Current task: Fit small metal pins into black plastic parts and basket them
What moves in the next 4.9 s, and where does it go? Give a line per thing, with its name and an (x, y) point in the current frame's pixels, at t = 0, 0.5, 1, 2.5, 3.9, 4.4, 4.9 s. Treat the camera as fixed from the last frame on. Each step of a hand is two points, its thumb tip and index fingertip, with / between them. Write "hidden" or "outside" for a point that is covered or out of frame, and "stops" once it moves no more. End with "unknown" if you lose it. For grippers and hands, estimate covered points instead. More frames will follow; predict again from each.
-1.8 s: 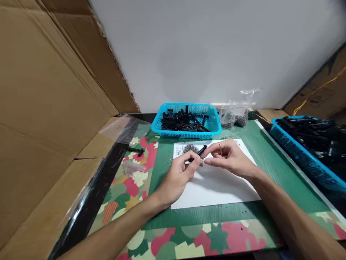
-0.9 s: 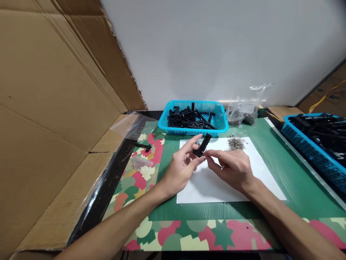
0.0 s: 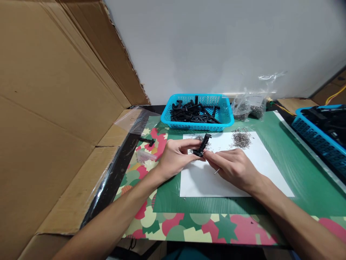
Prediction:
black plastic part: (203, 145) (205, 144) (213, 147) (212, 166) (319, 160) (340, 96) hidden
left hand: (202, 156)/(202, 145) (206, 158)/(209, 147) (212, 156)/(211, 148) (214, 169)/(214, 166) (308, 166)/(302, 156) outside (320, 93)/(314, 90)
right hand: (214, 156)/(204, 157) (213, 154)/(207, 157) (218, 149)/(212, 152) (212, 140)/(223, 164) unknown

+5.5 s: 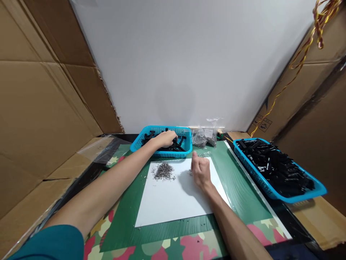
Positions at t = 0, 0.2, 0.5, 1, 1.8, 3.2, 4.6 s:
black plastic part: hidden hidden (172, 130) (170, 171) (167, 181) (179, 185) (180, 184)
left hand: (178, 141)/(178, 139) (175, 142)/(176, 141) (172, 133)/(173, 132) (172, 167)/(173, 169) (171, 171)/(171, 179) (182, 192)/(173, 196) (186, 191)/(174, 198)
right hand: (193, 152)/(195, 171) (205, 148)/(198, 166) (202, 147)/(200, 164) (191, 173)/(189, 175) (180, 168)/(183, 172) (183, 171)/(188, 173) (183, 178)/(187, 178)

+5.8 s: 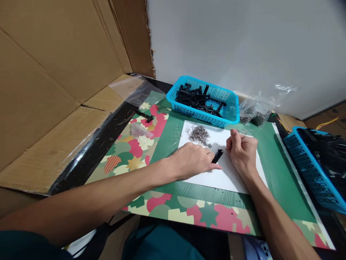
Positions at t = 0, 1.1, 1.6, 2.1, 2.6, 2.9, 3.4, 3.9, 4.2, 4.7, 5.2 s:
black plastic part: (217, 156) (219, 156) (212, 133) (207, 128) (206, 130) (210, 134) (210, 130) (208, 130) (207, 131) (207, 128) (208, 127)
left hand: (220, 169)/(205, 159) (219, 167)/(203, 161) (215, 139)/(208, 145) (212, 136)/(214, 134) (210, 140)/(213, 141) (214, 142)/(213, 146) (217, 136)/(213, 144) (215, 137)/(212, 143) (213, 138)/(210, 144) (209, 141)/(209, 142) (211, 139)/(210, 143)
right hand: (232, 128)/(229, 151) (227, 128)/(228, 151) (273, 121)/(241, 133) (217, 141)/(217, 142) (214, 144)/(213, 146) (215, 143)/(214, 145) (215, 143)/(218, 143) (216, 141)/(213, 141) (213, 141)/(210, 142) (214, 143)/(211, 145) (216, 139)/(212, 143)

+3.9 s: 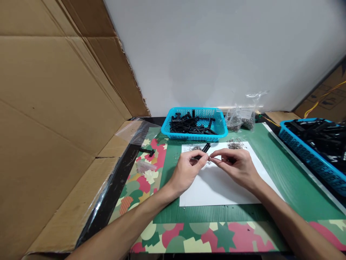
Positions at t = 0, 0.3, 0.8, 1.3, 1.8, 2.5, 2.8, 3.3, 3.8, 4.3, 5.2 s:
black plastic part: (203, 151) (203, 151) (203, 148) (203, 148) (204, 146) (205, 146) (206, 148) (207, 149) (208, 151) (211, 155) (217, 169)
left hand: (210, 155)/(211, 161) (208, 157)/(210, 163) (208, 160)/(208, 160) (208, 158)/(209, 161) (206, 153)/(201, 144) (206, 152)/(204, 146) (207, 154)/(206, 147) (207, 155)/(207, 147) (207, 158)/(209, 152) (206, 152)/(213, 157) (212, 174)/(213, 170)
right hand: (212, 159)/(210, 160) (210, 159)/(209, 160) (212, 161)/(211, 163) (212, 157)/(211, 160) (216, 153)/(212, 155) (214, 157)/(211, 160) (213, 159)/(209, 163) (211, 160)/(208, 163) (211, 160)/(206, 162) (216, 158)/(209, 161) (246, 142)/(224, 142)

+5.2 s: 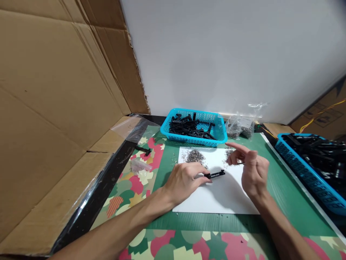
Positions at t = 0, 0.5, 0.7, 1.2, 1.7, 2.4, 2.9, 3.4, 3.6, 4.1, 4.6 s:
black plastic part: (214, 175) (214, 182) (215, 183) (211, 184) (211, 181) (214, 179) (213, 178) (220, 170) (219, 170) (215, 174) (215, 174)
left hand: (209, 179)/(210, 175) (212, 187)/(210, 187) (212, 187)/(211, 188) (208, 182)/(212, 186) (206, 181)/(210, 183) (212, 182)/(211, 183) (205, 178)/(210, 182) (214, 176)/(216, 172) (210, 176)/(215, 170) (210, 177)/(212, 173) (210, 177)/(212, 174)
right hand: (248, 151)/(224, 148) (217, 154)/(219, 181) (213, 156)/(217, 183) (212, 163)/(216, 186) (213, 161)/(215, 182) (218, 151)/(218, 178) (215, 155)/(218, 180) (254, 144)/(240, 173) (250, 146)/(242, 167) (220, 165)/(212, 158) (219, 165)/(209, 157)

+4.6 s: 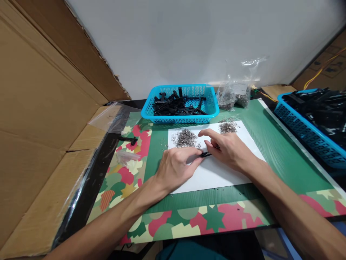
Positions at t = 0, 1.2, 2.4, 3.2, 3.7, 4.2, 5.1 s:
black plastic part: (205, 154) (208, 154) (205, 160) (274, 132) (329, 79) hidden hidden
left hand: (200, 157)/(202, 154) (201, 159)/(203, 155) (203, 162)/(204, 162) (256, 135)/(261, 128) (332, 84)/(326, 82) (290, 67)/(290, 72) (198, 93)/(193, 91)
right hand: (209, 143)/(198, 137) (218, 122)/(206, 150) (204, 132)/(209, 159) (220, 109)/(209, 127) (231, 102)/(219, 122) unknown

